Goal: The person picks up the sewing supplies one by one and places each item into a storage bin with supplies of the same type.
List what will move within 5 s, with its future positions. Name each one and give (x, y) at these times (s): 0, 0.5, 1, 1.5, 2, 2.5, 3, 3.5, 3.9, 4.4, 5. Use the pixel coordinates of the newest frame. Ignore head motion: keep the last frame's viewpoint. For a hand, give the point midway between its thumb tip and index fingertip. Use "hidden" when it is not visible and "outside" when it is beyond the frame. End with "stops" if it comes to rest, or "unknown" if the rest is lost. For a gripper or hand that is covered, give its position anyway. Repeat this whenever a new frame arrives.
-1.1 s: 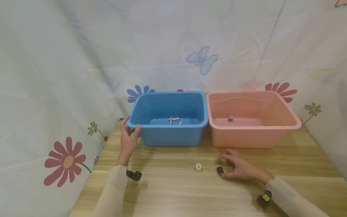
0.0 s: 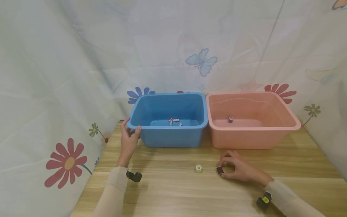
dark maroon thread spool: (220, 171) (220, 170) (220, 169) (220, 168) (222, 166) (222, 165) (222, 164) (222, 164) (223, 162) (224, 161) (225, 158)
right hand: (216, 171) (216, 169) (216, 168) (216, 167) (217, 165) (217, 164) (217, 163) (217, 163) (218, 162) (219, 160) (220, 157)

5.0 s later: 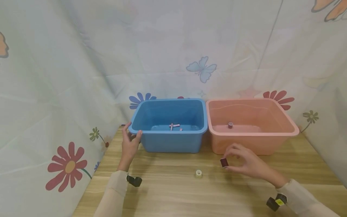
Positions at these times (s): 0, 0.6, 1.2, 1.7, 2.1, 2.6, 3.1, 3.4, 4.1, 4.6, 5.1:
dark maroon thread spool: (224, 163) (225, 160) (226, 157) (227, 155) (227, 153) (228, 147) (228, 141) (229, 136) (233, 125) (237, 120) (239, 116)
right hand: (220, 162) (221, 159) (222, 157) (223, 155) (223, 152) (223, 147) (223, 142) (224, 137) (229, 127) (232, 122) (236, 117)

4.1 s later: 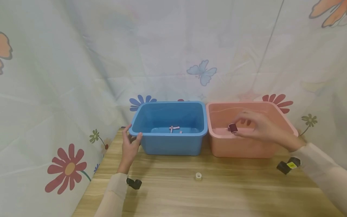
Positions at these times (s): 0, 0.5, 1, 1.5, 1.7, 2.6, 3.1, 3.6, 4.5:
dark maroon thread spool: (233, 128) (237, 123) (239, 119) (241, 115) (242, 113) (243, 107) (244, 103) (244, 102) (244, 100)
right hand: (229, 130) (232, 124) (236, 120) (238, 117) (239, 115) (239, 109) (240, 105) (239, 103) (239, 102)

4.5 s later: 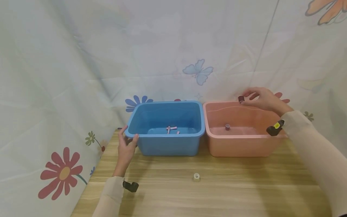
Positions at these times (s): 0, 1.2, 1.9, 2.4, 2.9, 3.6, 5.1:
dark maroon thread spool: (241, 99) (243, 101) (243, 102) (244, 104) (248, 134) stops

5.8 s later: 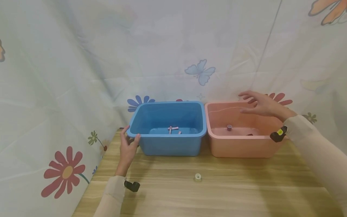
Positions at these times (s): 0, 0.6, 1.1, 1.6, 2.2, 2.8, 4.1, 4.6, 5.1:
right hand: (234, 104) (232, 106) (230, 109) (229, 111) (228, 113) (224, 116) (218, 125) (215, 131) (212, 138)

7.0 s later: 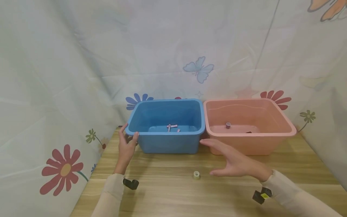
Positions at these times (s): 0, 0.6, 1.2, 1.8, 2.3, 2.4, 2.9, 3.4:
right hand: (201, 156) (197, 158) (195, 160) (193, 163) (191, 165) (191, 166) (191, 168) (192, 170)

